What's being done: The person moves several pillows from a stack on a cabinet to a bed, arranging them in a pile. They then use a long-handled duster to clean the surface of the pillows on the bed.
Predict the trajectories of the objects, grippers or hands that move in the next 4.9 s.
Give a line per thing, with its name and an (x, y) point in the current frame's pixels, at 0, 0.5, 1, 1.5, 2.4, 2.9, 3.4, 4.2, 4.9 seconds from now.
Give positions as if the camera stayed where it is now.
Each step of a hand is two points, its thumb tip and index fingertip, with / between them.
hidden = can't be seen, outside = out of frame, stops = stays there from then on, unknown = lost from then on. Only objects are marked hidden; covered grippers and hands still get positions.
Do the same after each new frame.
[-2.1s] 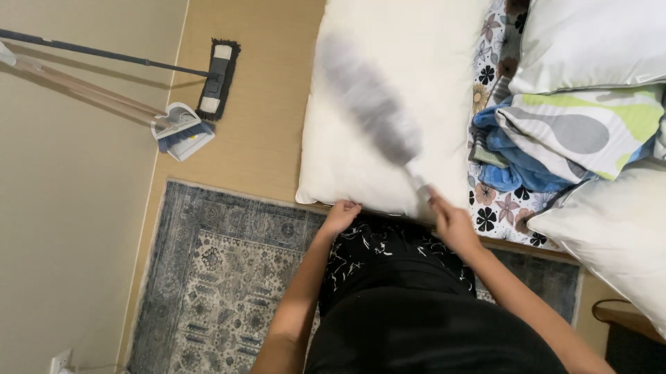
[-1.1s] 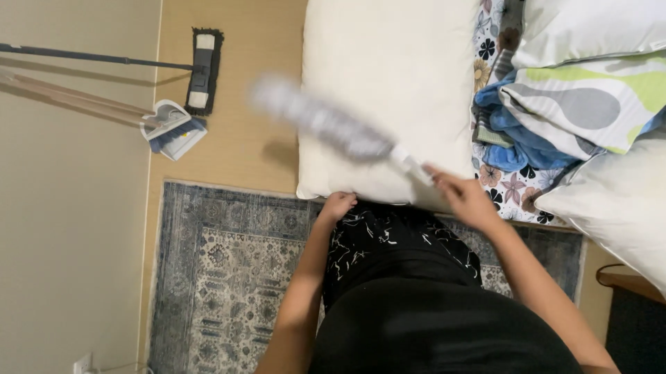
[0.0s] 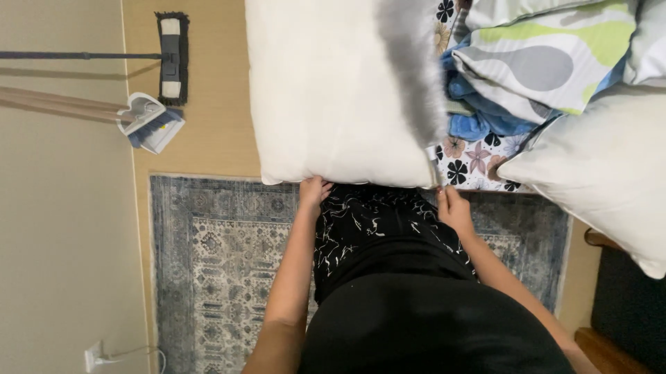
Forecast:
grey fluffy duster: (420, 99) (375, 108) (364, 116) (444, 21) outside outside (259, 44) (343, 6) (360, 143)
cream pillow: (341, 62) (335, 63) (336, 64) (332, 56) (338, 39) stops
left hand: (321, 175)/(323, 174) (356, 181)/(351, 177) (360, 165)/(351, 163) (360, 169)/(353, 171) (343, 154)/(322, 146) (354, 152)/(317, 102) (355, 153)/(317, 101) (353, 151)/(318, 108) (337, 181)/(299, 189)
right hand: (444, 192)/(444, 193) (459, 175)/(461, 173) (454, 165)/(455, 164) (458, 126)/(453, 133) (422, 82)/(418, 80) outside (334, 10)/(327, 9) (420, 69)/(415, 55) (442, 178)/(435, 166)

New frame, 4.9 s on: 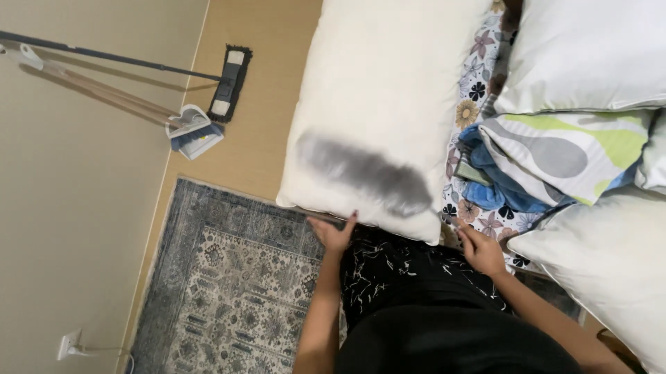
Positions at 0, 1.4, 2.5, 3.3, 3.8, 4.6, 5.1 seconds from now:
grey fluffy duster: (385, 187) outside (365, 178) (358, 174) (514, 66) (471, 51) (378, 55)
cream pillow: (383, 96) outside (433, 83) (423, 92) (412, 100) (418, 99) (432, 89)
left hand: (355, 218)/(318, 218) (515, 59)/outside (371, 234)/(386, 226) (337, 188)/(331, 194) (332, 189)/(331, 195) (340, 192)/(335, 203) (341, 192)/(337, 198)
right hand: (458, 236)/(452, 223) (631, 188)/(632, 164) (461, 227)/(454, 209) (428, 234)/(423, 218) (495, 156)/(500, 128) (457, 131)/(465, 106) (419, 131)/(417, 111)

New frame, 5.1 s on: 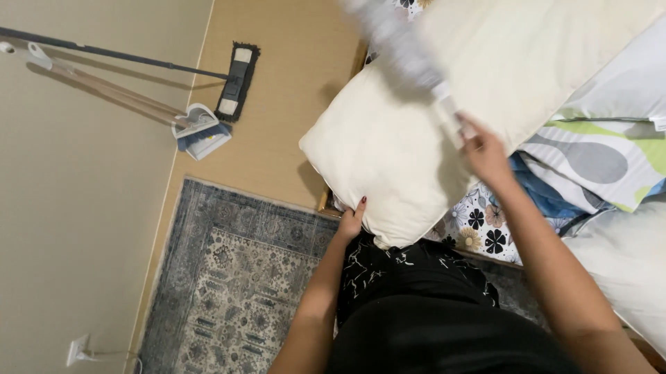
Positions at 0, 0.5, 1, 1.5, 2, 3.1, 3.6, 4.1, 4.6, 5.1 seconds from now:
grey fluffy duster: (414, 64) (325, 166) (581, 68) (384, 206) (532, 120) (382, 190) (468, 86) (569, 71) (385, 135) (320, 241)
cream pillow: (453, 93) (466, 95) (450, 101) (445, 106) (432, 111) (465, 99) (446, 103) (456, 103) stops
left hand: (365, 200)/(358, 205) (363, 200)/(361, 203) (366, 200)/(361, 203) (363, 209)/(367, 215) (370, 212)/(371, 212) (372, 218)/(371, 234) (372, 218)/(373, 234) (375, 215)/(342, 187) (371, 211)/(349, 178) (350, 216)/(354, 208)
right hand: (456, 142)/(453, 121) (395, 210)/(385, 188) (536, 162)/(545, 141) (461, 257)/(456, 241) (529, 216)/(523, 214) (473, 229)/(464, 217) (487, 163)/(479, 155) (519, 151)/(524, 138) (453, 199)/(442, 180) (400, 250)/(385, 238)

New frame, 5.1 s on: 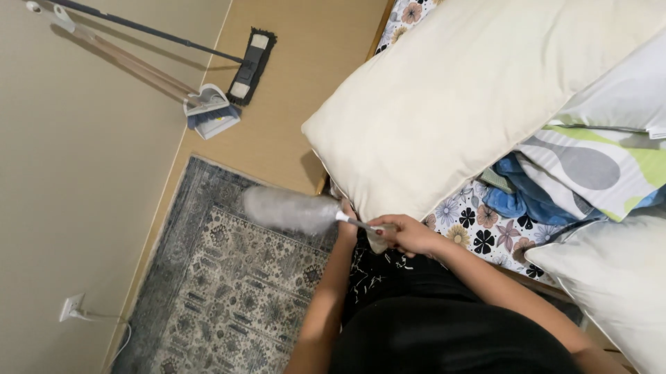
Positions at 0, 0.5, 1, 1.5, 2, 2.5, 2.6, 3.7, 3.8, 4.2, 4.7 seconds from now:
grey fluffy duster: (312, 214) (336, 205) (345, 234) (347, 237) (587, 60) (393, 133) (364, 171) (393, 128) (468, 77) (358, 149) (495, 63)
cream pillow: (463, 93) (451, 94) (448, 95) (454, 89) (458, 99) (458, 92) (459, 89) (454, 94) (452, 95) (461, 95) (453, 89)
left hand: (346, 200)/(351, 194) (350, 217)/(367, 214) (366, 228)/(377, 228) (370, 229)/(381, 230) (361, 223)/(363, 221) (358, 194)/(362, 193) (360, 194)/(364, 194) (368, 186)/(360, 196) stops
right hand: (389, 230)/(376, 219) (402, 234)/(389, 224) (402, 255)/(389, 247) (411, 256)/(397, 248) (588, 139)/(584, 123) (439, 218)/(434, 192) (434, 225)/(419, 205) (463, 194)/(452, 177) (494, 169)/(489, 150) (433, 206)/(423, 190) (479, 163)/(479, 143)

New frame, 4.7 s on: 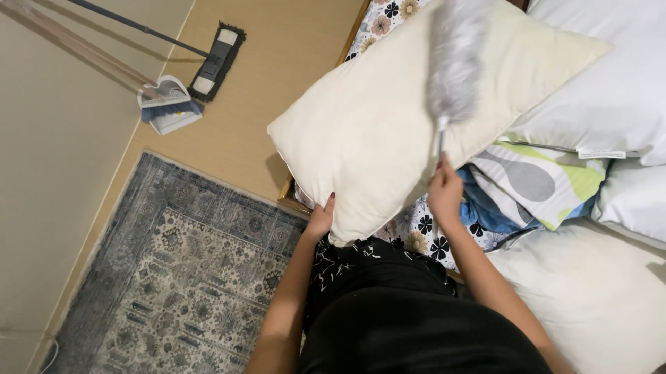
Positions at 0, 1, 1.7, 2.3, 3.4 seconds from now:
grey fluffy duster: (452, 83) (334, 180) (323, 178) (437, 49) (419, 124)
cream pillow: (414, 104) (427, 111) (428, 112) (419, 111) (416, 98)
left hand: (333, 195)/(327, 205) (345, 193)/(320, 174) (340, 199)/(321, 182) (343, 205)/(316, 181) (414, 172)/(397, 142)
right hand: (435, 175)/(436, 157) (414, 237)/(404, 218) (411, 214)/(395, 193) (450, 128)/(453, 109) (424, 230)/(419, 233)

